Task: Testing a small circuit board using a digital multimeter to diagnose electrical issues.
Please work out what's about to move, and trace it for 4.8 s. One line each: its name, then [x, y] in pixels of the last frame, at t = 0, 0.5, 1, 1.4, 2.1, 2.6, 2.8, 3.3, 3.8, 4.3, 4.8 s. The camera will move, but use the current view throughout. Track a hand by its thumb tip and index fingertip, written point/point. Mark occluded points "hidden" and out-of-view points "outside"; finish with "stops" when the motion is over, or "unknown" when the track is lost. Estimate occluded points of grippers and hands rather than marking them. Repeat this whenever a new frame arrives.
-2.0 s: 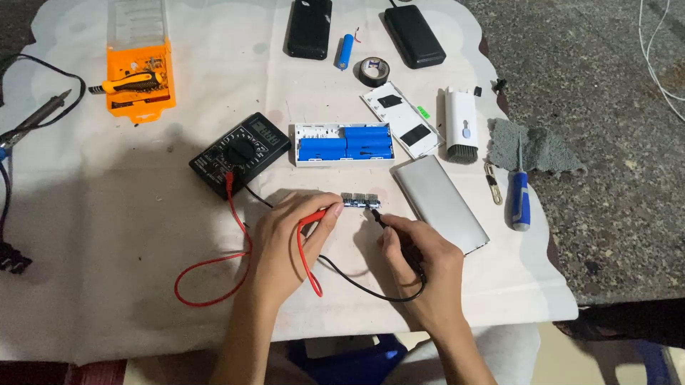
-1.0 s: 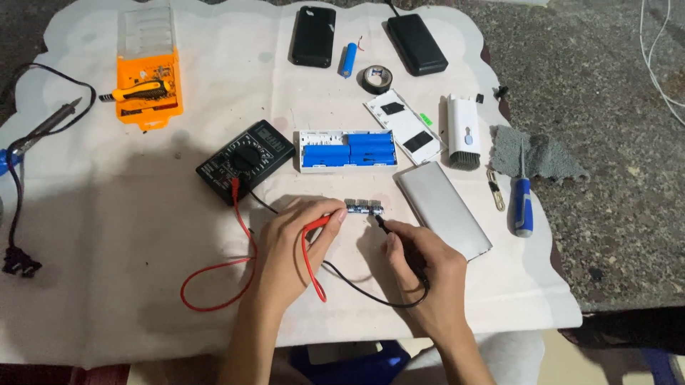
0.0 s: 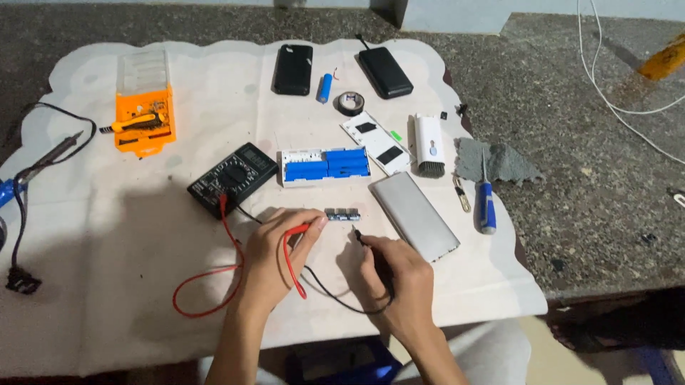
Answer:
left hand: [322, 225]/[324, 217] [321, 224]/[326, 219] [320, 223]/[325, 221] [321, 223]/[325, 224] [321, 223]/[327, 224] [321, 223]/[326, 221] [321, 223]/[324, 219] [320, 223]/[327, 223] [321, 221]/[324, 221] [333, 239]/[333, 226] [334, 238]/[335, 222]

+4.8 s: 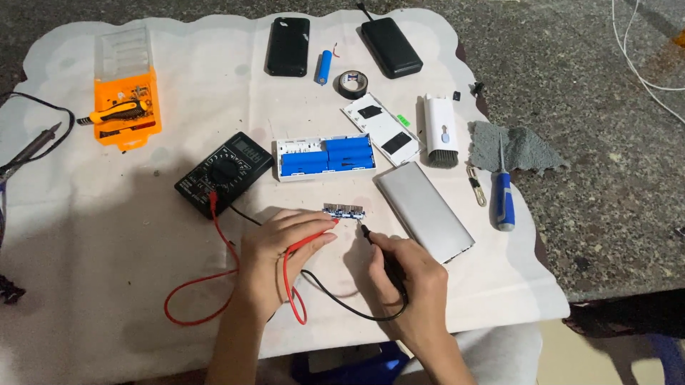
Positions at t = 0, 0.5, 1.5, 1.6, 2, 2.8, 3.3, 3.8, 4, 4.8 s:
black multimeter probe: [382, 250] [381, 251] [384, 252] [384, 252] [384, 251] [384, 244] [383, 243] [376, 238] [375, 237] [378, 243]
left hand: [335, 239]/[335, 222] [334, 237]/[337, 224] [332, 237]/[335, 226] [333, 237]/[336, 225] [333, 238]/[336, 225] [333, 233]/[335, 222] [332, 231]/[335, 219] [329, 232]/[332, 222] [327, 230]/[330, 221] [322, 222]/[320, 213]
right hand: [378, 251]/[369, 238] [377, 251]/[369, 238] [378, 251]/[371, 239] [378, 251]/[371, 240] [379, 250]/[372, 239] [378, 246]/[371, 233] [377, 246]/[370, 232] [368, 240]/[364, 226] [368, 242]/[364, 227] [372, 245]/[366, 233]

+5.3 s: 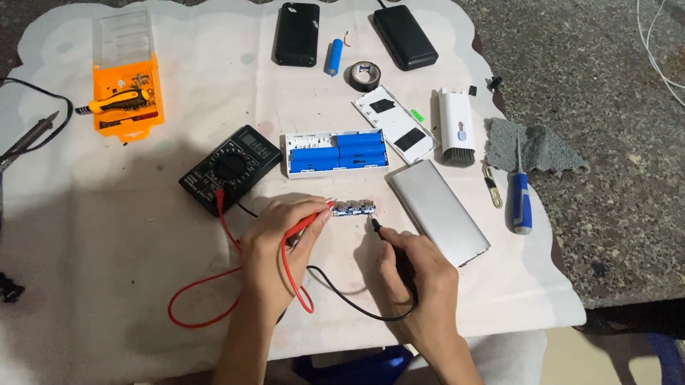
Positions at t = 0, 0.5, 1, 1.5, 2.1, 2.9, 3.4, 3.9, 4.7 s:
small blue circuit board: [354, 207] [354, 207] [357, 211] [359, 216] stops
red multimeter probe: [307, 220] [306, 220] [311, 227] [316, 234] [318, 237] [314, 243] [312, 241] [309, 237] [309, 234]
black multimeter probe: [393, 247] [393, 248] [394, 249] [393, 252] [398, 262] [396, 262] [397, 262] [396, 262] [391, 260]
left hand: [327, 214]/[326, 203] [328, 217]/[326, 203] [334, 224]/[334, 212] [341, 231]/[342, 225] [344, 236]/[345, 228] [338, 232]/[336, 230] [333, 229]/[329, 232] [329, 227]/[324, 229] [332, 226]/[325, 223]
right hand: [388, 247]/[382, 235] [389, 249]/[382, 236] [389, 251]/[382, 237] [387, 253]/[382, 239] [394, 262]/[388, 256] [394, 259]/[386, 255] [394, 259]/[386, 253] [393, 260]/[384, 254] [387, 261]/[379, 251]

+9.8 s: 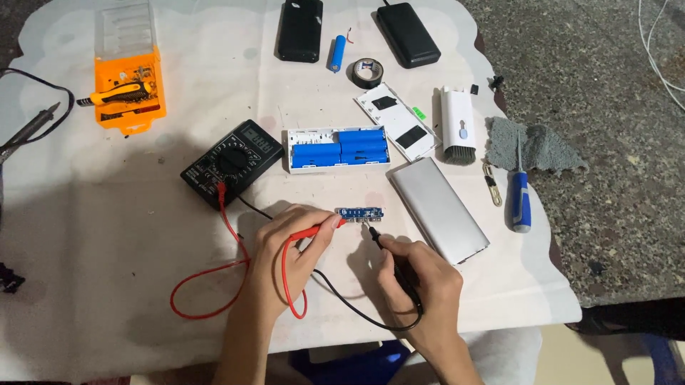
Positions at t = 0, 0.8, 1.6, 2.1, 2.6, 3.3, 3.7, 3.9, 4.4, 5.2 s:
left hand: [336, 221]/[335, 222] [336, 221]/[335, 223] [335, 221]/[337, 221] [331, 220]/[331, 221] [330, 220]/[330, 223] [332, 219]/[329, 232] stops

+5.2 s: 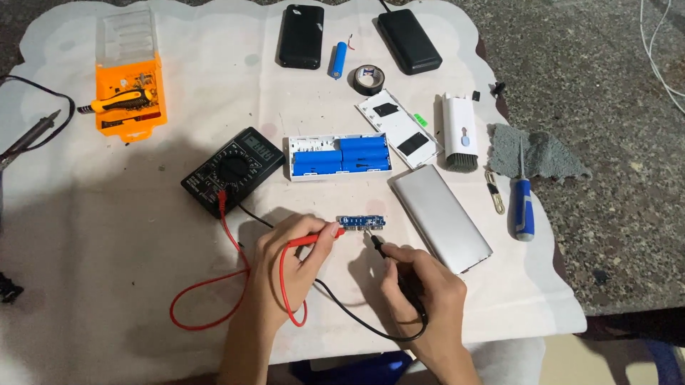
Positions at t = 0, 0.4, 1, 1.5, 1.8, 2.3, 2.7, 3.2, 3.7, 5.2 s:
black multimeter probe: [394, 262] [393, 259] [394, 259] [397, 264] [398, 269] [397, 268] [398, 261] [395, 250] [395, 252] [409, 253]
right hand: [391, 264]/[384, 252] [388, 263]/[383, 252] [391, 263]/[382, 254] [393, 265]/[383, 258] [393, 267]/[380, 256] [391, 265]/[380, 260] [394, 262]/[385, 255] [392, 247]/[382, 245] [389, 249]/[382, 246] [406, 252]/[393, 250]

